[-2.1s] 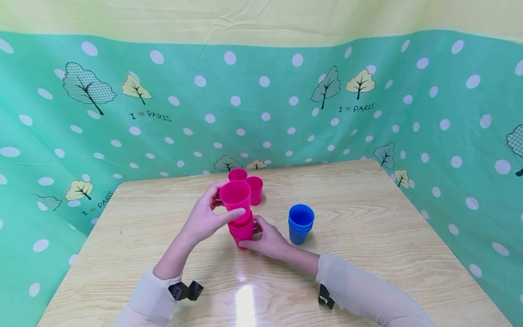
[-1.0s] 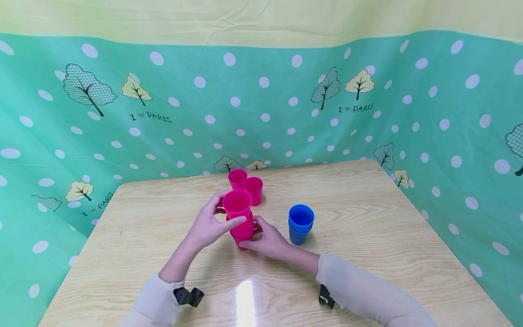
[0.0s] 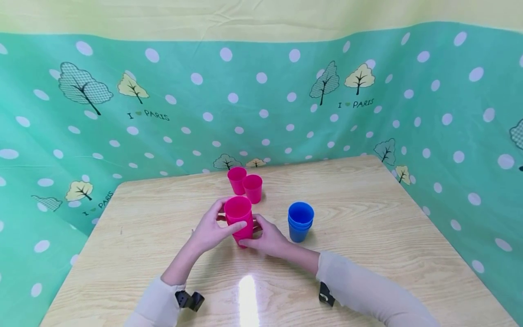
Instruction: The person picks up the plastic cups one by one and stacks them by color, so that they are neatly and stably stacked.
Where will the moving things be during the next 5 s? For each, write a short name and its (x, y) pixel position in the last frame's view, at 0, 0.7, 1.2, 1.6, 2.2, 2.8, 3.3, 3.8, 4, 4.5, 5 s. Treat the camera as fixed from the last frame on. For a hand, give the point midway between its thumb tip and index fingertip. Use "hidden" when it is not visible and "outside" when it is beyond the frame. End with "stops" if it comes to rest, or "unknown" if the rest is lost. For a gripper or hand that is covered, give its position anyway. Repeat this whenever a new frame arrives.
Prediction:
left hand: (237, 213) (236, 217) (227, 207) (221, 194) (221, 186) (226, 178) (229, 178) (232, 179) (231, 178) (231, 179) (228, 176)

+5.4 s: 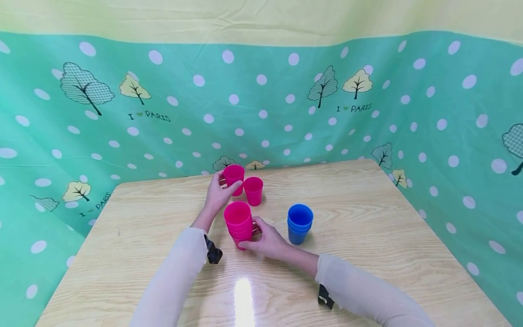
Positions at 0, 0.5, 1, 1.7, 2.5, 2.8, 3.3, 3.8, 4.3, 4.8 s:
pink plastic cup: (234, 179) (230, 179) (227, 181) (223, 183) (222, 182) (223, 182) (223, 180) (223, 179) (227, 183) (230, 188)
left hand: (230, 176) (225, 176) (223, 177) (219, 180) (216, 178) (217, 178) (216, 177) (215, 176) (220, 181) (224, 187)

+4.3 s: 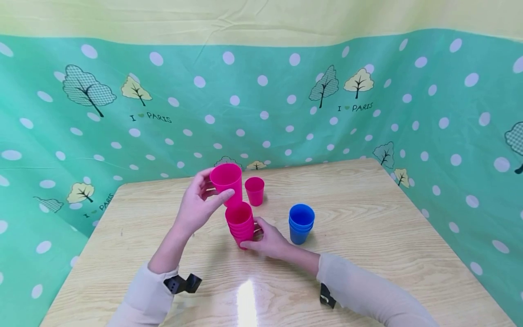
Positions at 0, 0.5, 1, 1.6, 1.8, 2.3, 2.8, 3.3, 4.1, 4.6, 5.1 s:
pink plastic cup: (228, 183) (231, 189) (232, 193) (234, 195) (235, 198) (236, 203) (238, 204) (238, 208) (239, 214) stops
left hand: (221, 181) (225, 187) (226, 191) (228, 194) (228, 197) (231, 203) (232, 204) (233, 208) (234, 214) stops

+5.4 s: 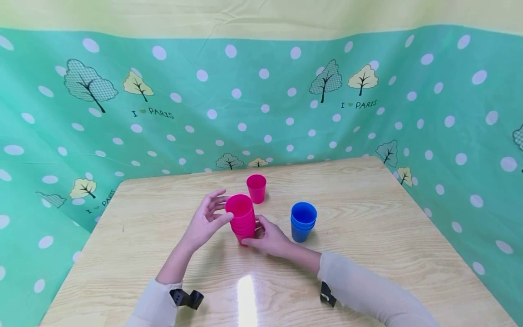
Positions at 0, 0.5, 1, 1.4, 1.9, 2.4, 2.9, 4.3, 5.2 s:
pink plastic cup: (257, 188) (257, 188) (257, 188) (257, 188) (257, 188) (256, 189) (253, 188) (234, 186) (220, 193)
left hand: (224, 203) (216, 188) (229, 181) (241, 181) (248, 183) (250, 185) (249, 184) (229, 185) (214, 189)

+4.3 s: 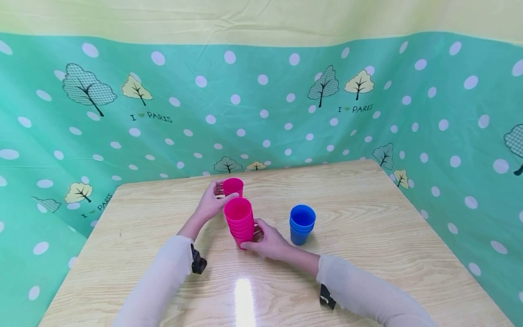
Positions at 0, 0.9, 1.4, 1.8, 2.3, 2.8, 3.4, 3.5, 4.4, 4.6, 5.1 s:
pink plastic cup: (233, 189) (220, 196) (214, 196) (211, 196) (211, 193) (210, 188) (209, 184) (210, 183) (221, 185) (226, 187) (233, 191)
left hand: (228, 188) (213, 192) (206, 193) (203, 192) (204, 187) (201, 183) (200, 179) (200, 178) (213, 180) (217, 183) (224, 187)

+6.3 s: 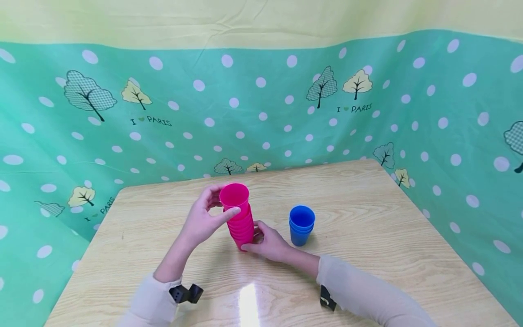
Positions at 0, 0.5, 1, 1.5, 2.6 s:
left hand: (229, 199) (232, 206) (230, 210) stops
right hand: (240, 237) (241, 238) (240, 238) (241, 237) (257, 251)

